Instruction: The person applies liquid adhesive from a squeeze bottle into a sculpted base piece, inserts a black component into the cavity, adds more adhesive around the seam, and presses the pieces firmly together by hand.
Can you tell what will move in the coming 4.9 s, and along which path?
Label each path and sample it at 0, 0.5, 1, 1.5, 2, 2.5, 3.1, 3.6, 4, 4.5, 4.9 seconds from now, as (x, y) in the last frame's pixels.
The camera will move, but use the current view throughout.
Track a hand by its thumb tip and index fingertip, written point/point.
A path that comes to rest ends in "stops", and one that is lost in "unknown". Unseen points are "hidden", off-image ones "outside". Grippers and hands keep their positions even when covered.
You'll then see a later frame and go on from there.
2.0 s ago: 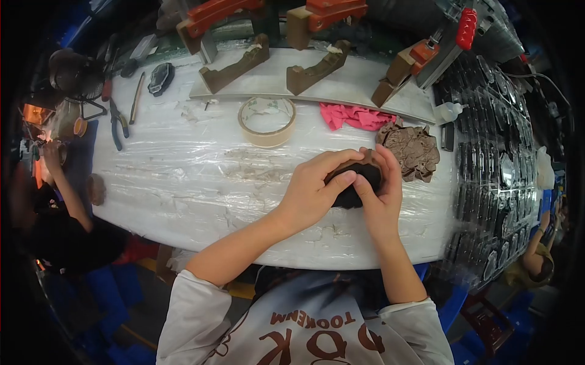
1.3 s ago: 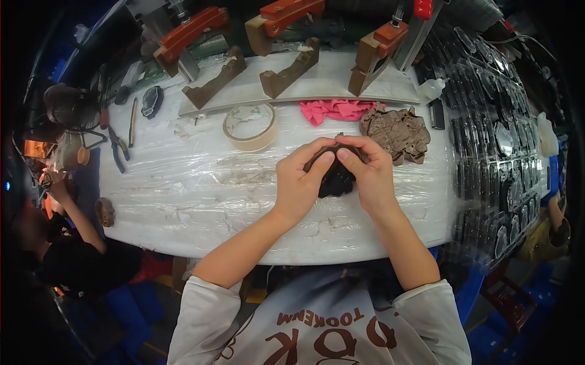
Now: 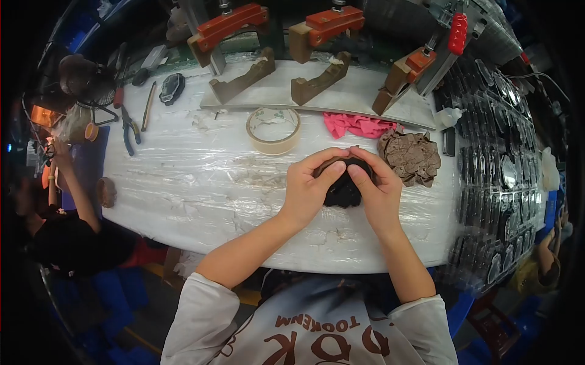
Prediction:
left hand: (342, 167)/(345, 155) (328, 157)/(331, 147) (344, 164)/(350, 143) (338, 159)/(340, 141) (341, 160)/(342, 143) (339, 159)/(342, 146) (342, 158)/(345, 144) (343, 165)/(349, 149) stops
right hand: (352, 170)/(352, 150) (345, 167)/(348, 142) (357, 171)/(358, 148) (366, 173)/(369, 144) (362, 174)/(361, 146) (352, 167)/(353, 143) (354, 163)/(355, 140) (356, 169)/(359, 145) (357, 169)/(356, 148) stops

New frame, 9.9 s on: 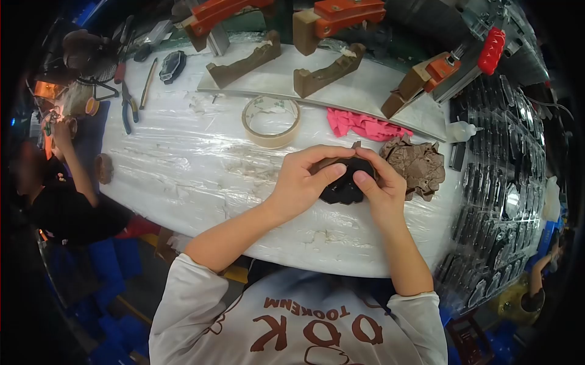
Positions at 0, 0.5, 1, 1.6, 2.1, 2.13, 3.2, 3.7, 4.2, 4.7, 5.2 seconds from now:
brown sculpted base with black insert: (346, 180) (342, 178) (338, 171) (339, 170) (343, 174) (343, 174) (343, 181) (338, 179) (339, 180) (334, 181) (346, 176)
left hand: (341, 168)/(350, 151) (338, 165)/(345, 150) (333, 157)/(338, 141) (329, 155)/(333, 137) (332, 157)/(334, 139) (332, 158)/(335, 140) (338, 166)/(349, 151) (333, 171)/(348, 153) (332, 172)/(348, 153) (328, 173)/(344, 155) (331, 170)/(341, 146)
right hand: (355, 177)/(357, 151) (353, 174)/(356, 147) (349, 168)/(354, 137) (350, 170)/(357, 138) (353, 177)/(363, 142) (354, 177)/(364, 141) (350, 180)/(360, 148) (351, 178)/(361, 149) (350, 180)/(360, 149) (346, 180)/(351, 150) (359, 178)/(377, 159)

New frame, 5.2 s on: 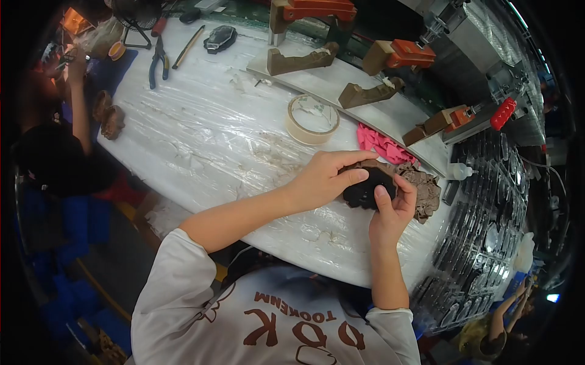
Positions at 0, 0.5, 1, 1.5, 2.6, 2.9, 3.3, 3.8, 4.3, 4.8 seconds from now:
brown sculpted base with black insert: (369, 184) (362, 190) (369, 195) (376, 196) (375, 194) (372, 193) (371, 191) (366, 197) stops
left hand: (361, 175)/(372, 157) (361, 177)/(368, 162) (364, 183)/(373, 166) (369, 194)/(376, 174) (367, 190)/(387, 176) (371, 185)/(383, 173) (371, 181)/(381, 170) (370, 180)/(376, 172) (372, 182)/(376, 174) (366, 183)/(373, 173)
right hand: (378, 189)/(395, 176) (373, 187)/(377, 168) (376, 196)/(383, 177) (380, 202)/(393, 183) (375, 198)/(381, 184) (376, 191)/(382, 180) (376, 189)/(382, 175) (374, 189)/(376, 175) (375, 190)/(379, 177) (367, 198)/(377, 175)

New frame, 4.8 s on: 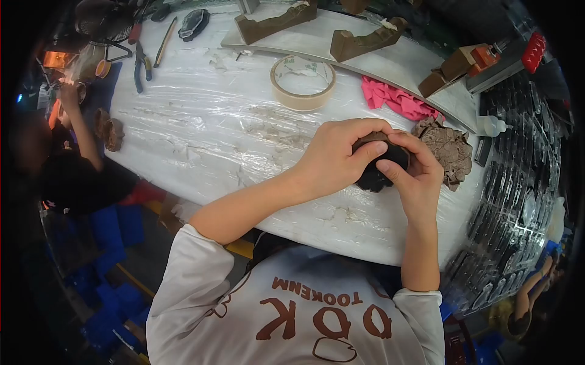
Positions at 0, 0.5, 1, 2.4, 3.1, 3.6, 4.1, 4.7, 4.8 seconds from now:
brown sculpted base with black insert: (379, 162) (382, 161) (397, 167) (370, 167) (392, 155) (380, 166) (374, 171) (375, 163) (376, 162)
left hand: (378, 148)/(385, 135) (377, 154)/(390, 139) (380, 171)/(394, 160) (371, 162)/(373, 117) (370, 157)/(378, 128) (371, 160)/(378, 133) (369, 157)/(377, 139) (370, 143)/(375, 127) (369, 143)/(375, 127)
right hand: (381, 167)/(391, 137) (384, 167)/(392, 152) (386, 185)/(407, 157) (373, 167)/(376, 146) (403, 168)/(420, 146) (384, 169)/(390, 144) (381, 161)/(384, 143) (383, 155)/(387, 132) (384, 156)/(385, 133)

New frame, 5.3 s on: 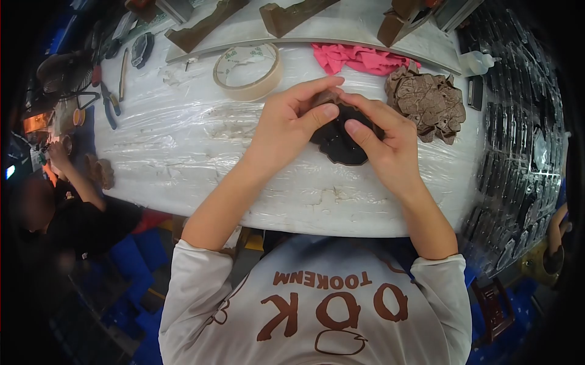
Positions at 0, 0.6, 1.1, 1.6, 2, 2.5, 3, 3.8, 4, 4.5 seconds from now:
brown sculpted base with black insert: (343, 130) (349, 127) (358, 121) (357, 123) (357, 119) (350, 119) (343, 111) (345, 110) (344, 122) (341, 134)
left hand: (333, 111)/(339, 88) (327, 101)/(332, 86) (316, 92)/(321, 74) (317, 91)/(325, 76) (321, 89)/(325, 76) (326, 96)/(329, 81) (317, 94)/(315, 82) (324, 90)/(324, 71) (332, 103)/(335, 79) (329, 118)/(334, 96)
right hand: (352, 126)/(347, 98) (344, 168)/(367, 81) (353, 174)/(383, 89) (356, 163)/(389, 86) (357, 159)/(386, 82) (359, 138)/(376, 81) (356, 127)/(379, 79) (363, 116)/(377, 79) (358, 121)/(366, 81) (346, 121)/(344, 97)

